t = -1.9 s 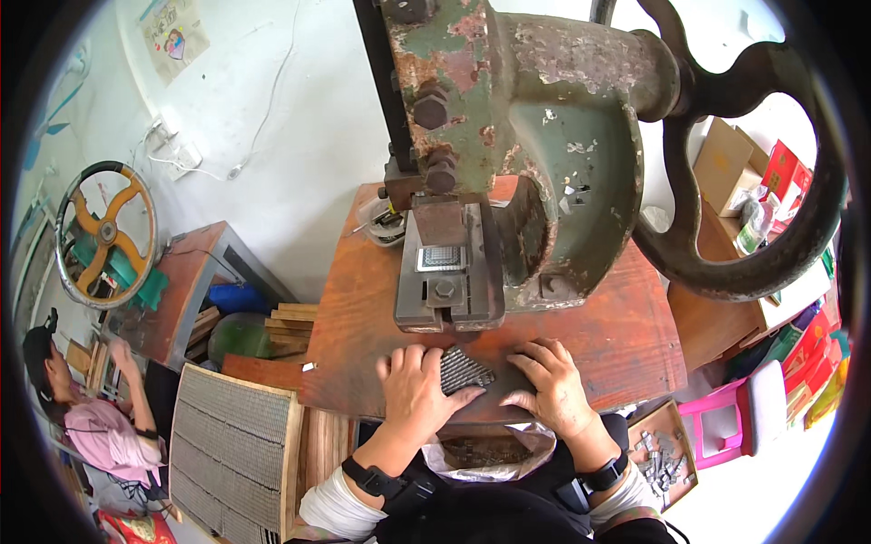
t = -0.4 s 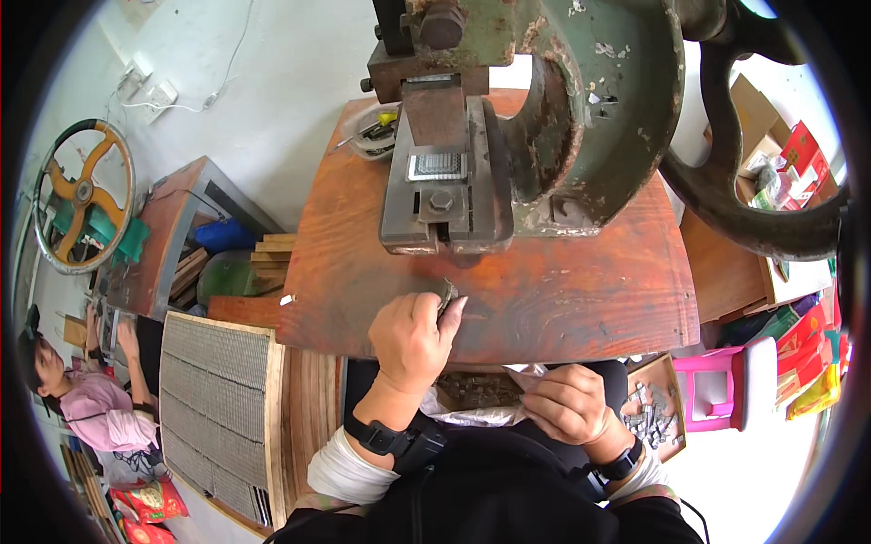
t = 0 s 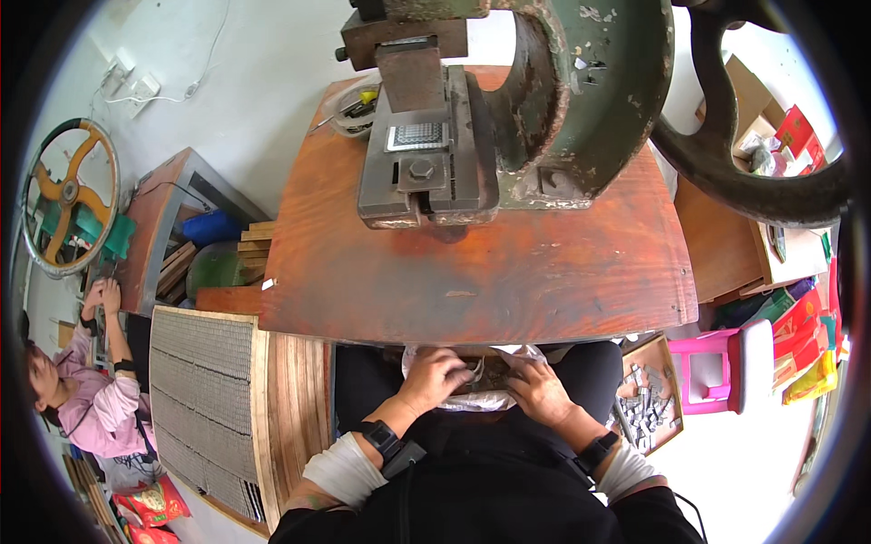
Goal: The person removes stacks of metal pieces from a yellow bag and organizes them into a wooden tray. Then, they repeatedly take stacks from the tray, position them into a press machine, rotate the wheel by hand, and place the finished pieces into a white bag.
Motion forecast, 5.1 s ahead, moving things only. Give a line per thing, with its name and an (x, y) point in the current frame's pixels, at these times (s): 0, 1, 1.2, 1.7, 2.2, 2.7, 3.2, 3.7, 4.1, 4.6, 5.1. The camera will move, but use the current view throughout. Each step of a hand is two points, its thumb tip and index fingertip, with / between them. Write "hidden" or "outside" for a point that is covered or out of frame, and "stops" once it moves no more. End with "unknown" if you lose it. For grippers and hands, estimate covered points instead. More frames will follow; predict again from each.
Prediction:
white bag: (476, 378) (471, 360) (474, 357) (452, 374) (439, 388) (441, 389) (435, 395) (360, 392) stops
row of metal strips: hidden (256, 499) (256, 499) (251, 495) (249, 496) (247, 497) (236, 500) (218, 514) (211, 522) (203, 518) (203, 518)
left hand: (464, 377)/(454, 368) (420, 385)/(418, 355) (293, 464)/(280, 450) (265, 506)/(237, 491) (277, 506)/(239, 487) (275, 509)/(239, 484) (268, 505)/(241, 486) (271, 505)/(237, 491) (179, 442)/(164, 440) (175, 424)/(166, 427) (171, 430)/(166, 428)
right hand: (514, 391)/(508, 380) (527, 350)/(518, 335) (527, 344)/(520, 331) (487, 363)/(472, 356) (451, 370)/(432, 363) (456, 377)/(437, 369) (438, 383)/(417, 377) (272, 494)/(259, 496) (262, 494)/(248, 496) (269, 495)/(253, 494) (277, 498)/(254, 496)

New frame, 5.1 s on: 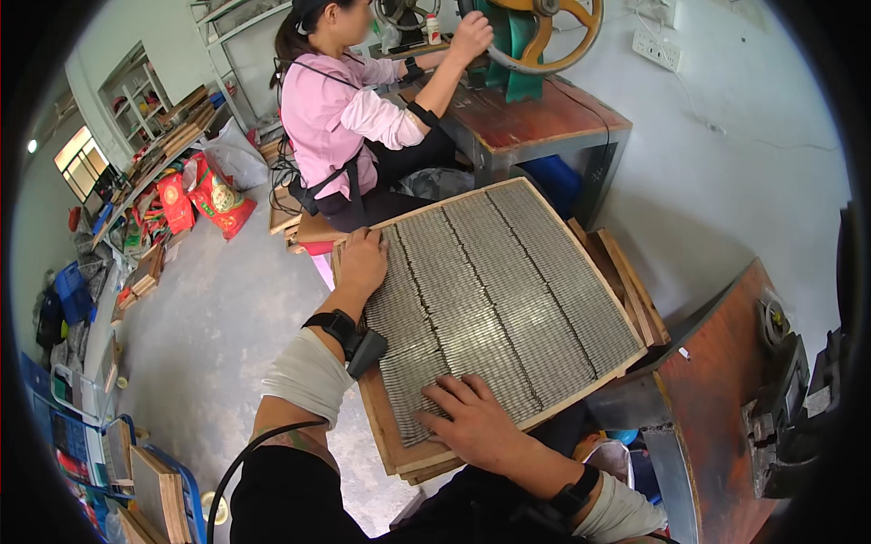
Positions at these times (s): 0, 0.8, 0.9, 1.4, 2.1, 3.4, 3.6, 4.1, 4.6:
white bag: (610, 462) (610, 462) (610, 462) (610, 462) (590, 496) (616, 501) (624, 508) (617, 503) (617, 503)
stack of metal pieces: hidden hidden hidden (375, 253) (381, 244) (776, 402) stops
left hand: (384, 242)/(377, 232) (377, 240)/(375, 235) (378, 243)/(378, 237) (376, 251)/(386, 237) (365, 260)/(377, 237) (788, 401)/(787, 382) (787, 397)/(789, 389) (775, 384)/(791, 373) (779, 387)/(796, 365)
right hand: (436, 438)/(420, 413) (441, 453)/(426, 429) (441, 458)/(426, 433) (487, 455)/(480, 430) (579, 470)/(585, 448) outside/(673, 529) (680, 542)/(701, 528) (771, 408)/(795, 404) (771, 408)/(795, 402)

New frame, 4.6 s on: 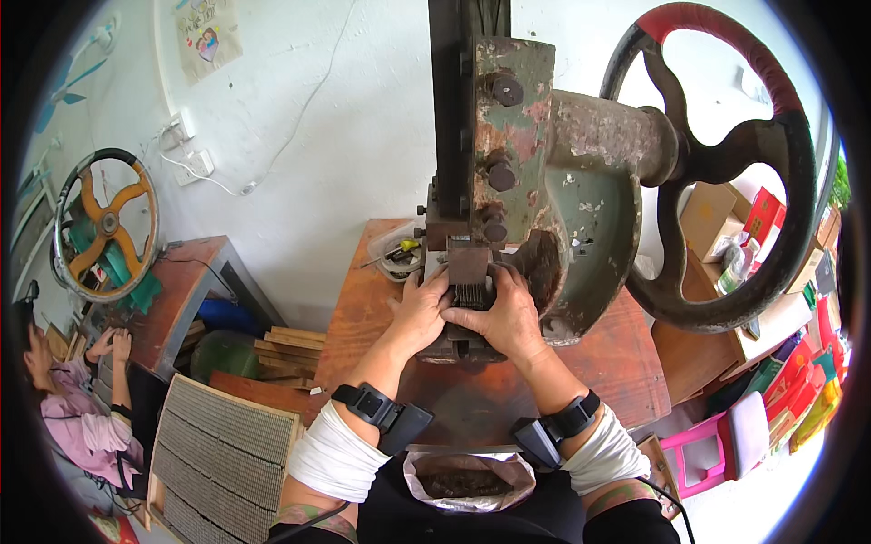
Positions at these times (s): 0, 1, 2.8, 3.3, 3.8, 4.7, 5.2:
stack of metal pieces: (468, 292) (470, 299) (441, 281) (372, 387) (419, 414) (437, 488) hidden
left hand: (451, 289)/(451, 253) (451, 300)/(461, 272) (468, 300)/(448, 286) (383, 399)/(368, 383) (423, 429)/(397, 385) (440, 462)/(450, 474) (199, 509)/(187, 502)
right hand: (452, 317)/(489, 269) (475, 327)/(495, 276) (731, 54)/(740, 74) (735, 361)/(735, 333) (431, 463)/(411, 411) (499, 426)/(505, 395) (527, 404)/(523, 388)

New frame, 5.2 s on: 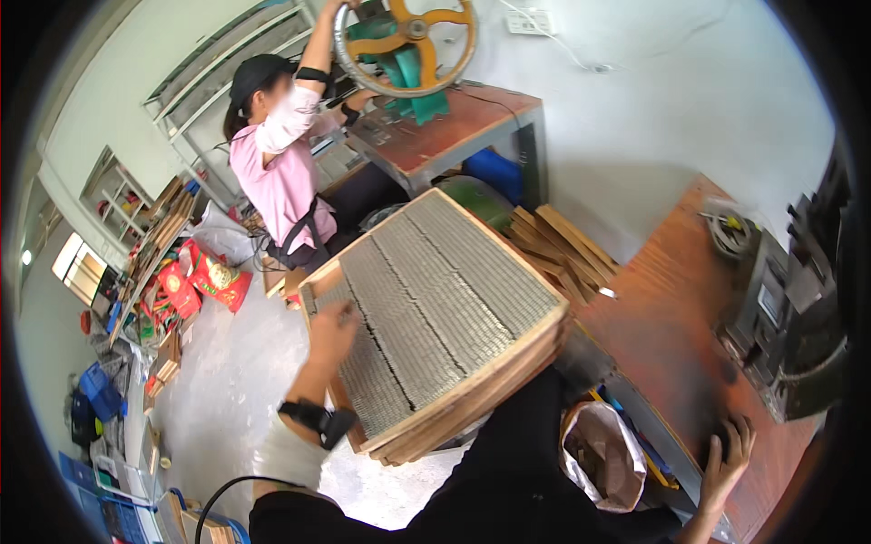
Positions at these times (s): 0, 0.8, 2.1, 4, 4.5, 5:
stack of metal pieces: (333, 298) (340, 292) (744, 285) (776, 307) stops
left hand: (366, 318)/(358, 304) (334, 309)/(337, 286) (736, 288)/(718, 268) (749, 296)/(767, 274) (748, 302)/(765, 278) (745, 303)/(761, 279)
right hand: (718, 442)/(728, 426) (727, 438)/(734, 423) (698, 433)/(711, 421) (751, 325)/(787, 294) (760, 333)/(784, 303) unknown

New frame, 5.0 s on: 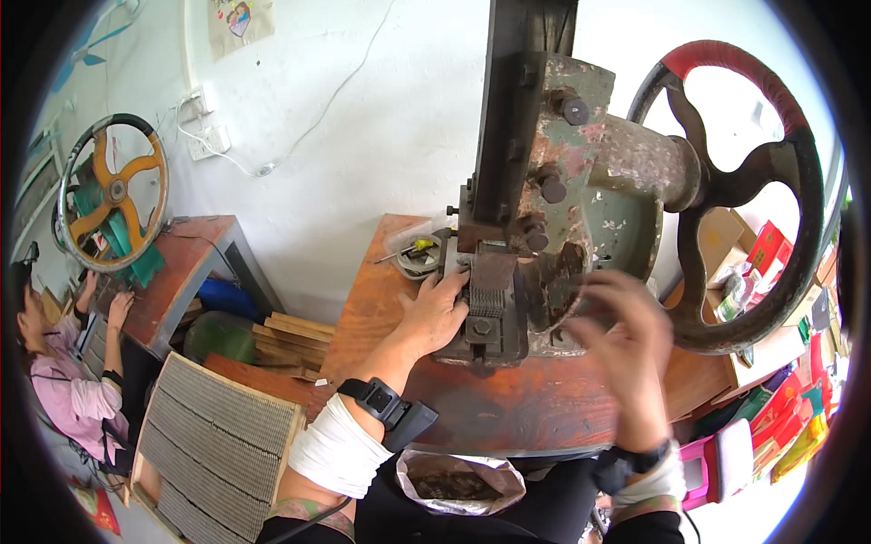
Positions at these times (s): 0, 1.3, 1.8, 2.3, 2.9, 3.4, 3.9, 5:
stack of metal pieces: (489, 295) (488, 310) (477, 297) (402, 327) (447, 405) (465, 401) (451, 429) hidden
left hand: (462, 305)/(470, 274) (458, 309)/(465, 277) (496, 309)/(470, 284) (408, 347)/(387, 333) (448, 426)/(417, 370) (471, 418)/(449, 390) (449, 386)/(433, 395) (439, 513)/(422, 502)
right hand: (599, 327)/(610, 293) (736, 314)/(744, 306) unknown

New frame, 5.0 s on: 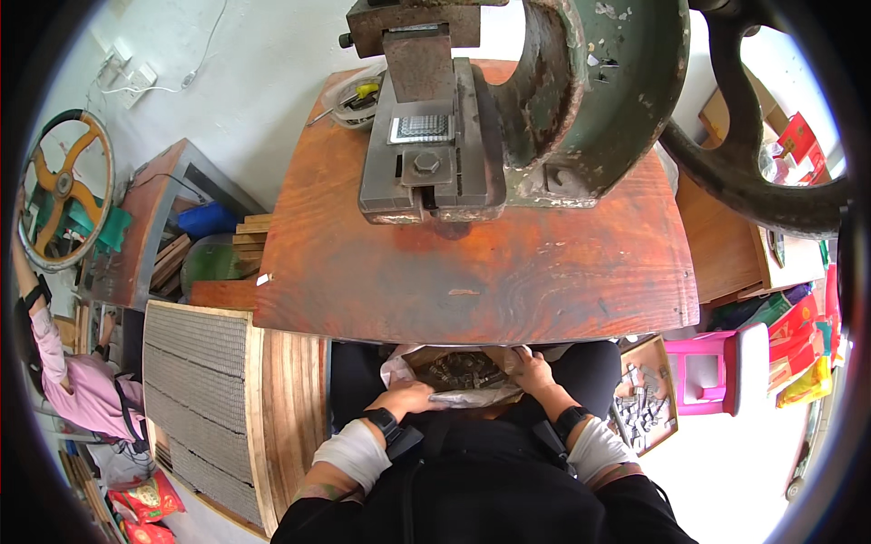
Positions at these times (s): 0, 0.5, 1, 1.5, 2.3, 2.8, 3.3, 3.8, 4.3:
white bag: (456, 375) (461, 372) (464, 377) (467, 360) (447, 375) (447, 375) (450, 377) (454, 381) (458, 386)
stack of metal pieces: hidden hidden hidden (170, 461) (176, 451) (175, 450) (168, 453) (349, 151) (429, 125)
left hand: (444, 408)/(427, 395) (428, 365)/(412, 342) (416, 396)/(417, 395) (237, 440)/(227, 430) (194, 460)/(181, 441) (193, 460)/(182, 442) (171, 452)/(165, 444) (356, 163)/(338, 160) (423, 125)/(423, 108)
right hand: (512, 373)/(513, 345) (502, 357)/(496, 340) (512, 402)/(501, 399) (512, 382)/(495, 367) (482, 390)/(461, 376) (478, 399)/(457, 386) (470, 409)/(449, 396) (493, 408)/(477, 390) (522, 411)/(509, 389)

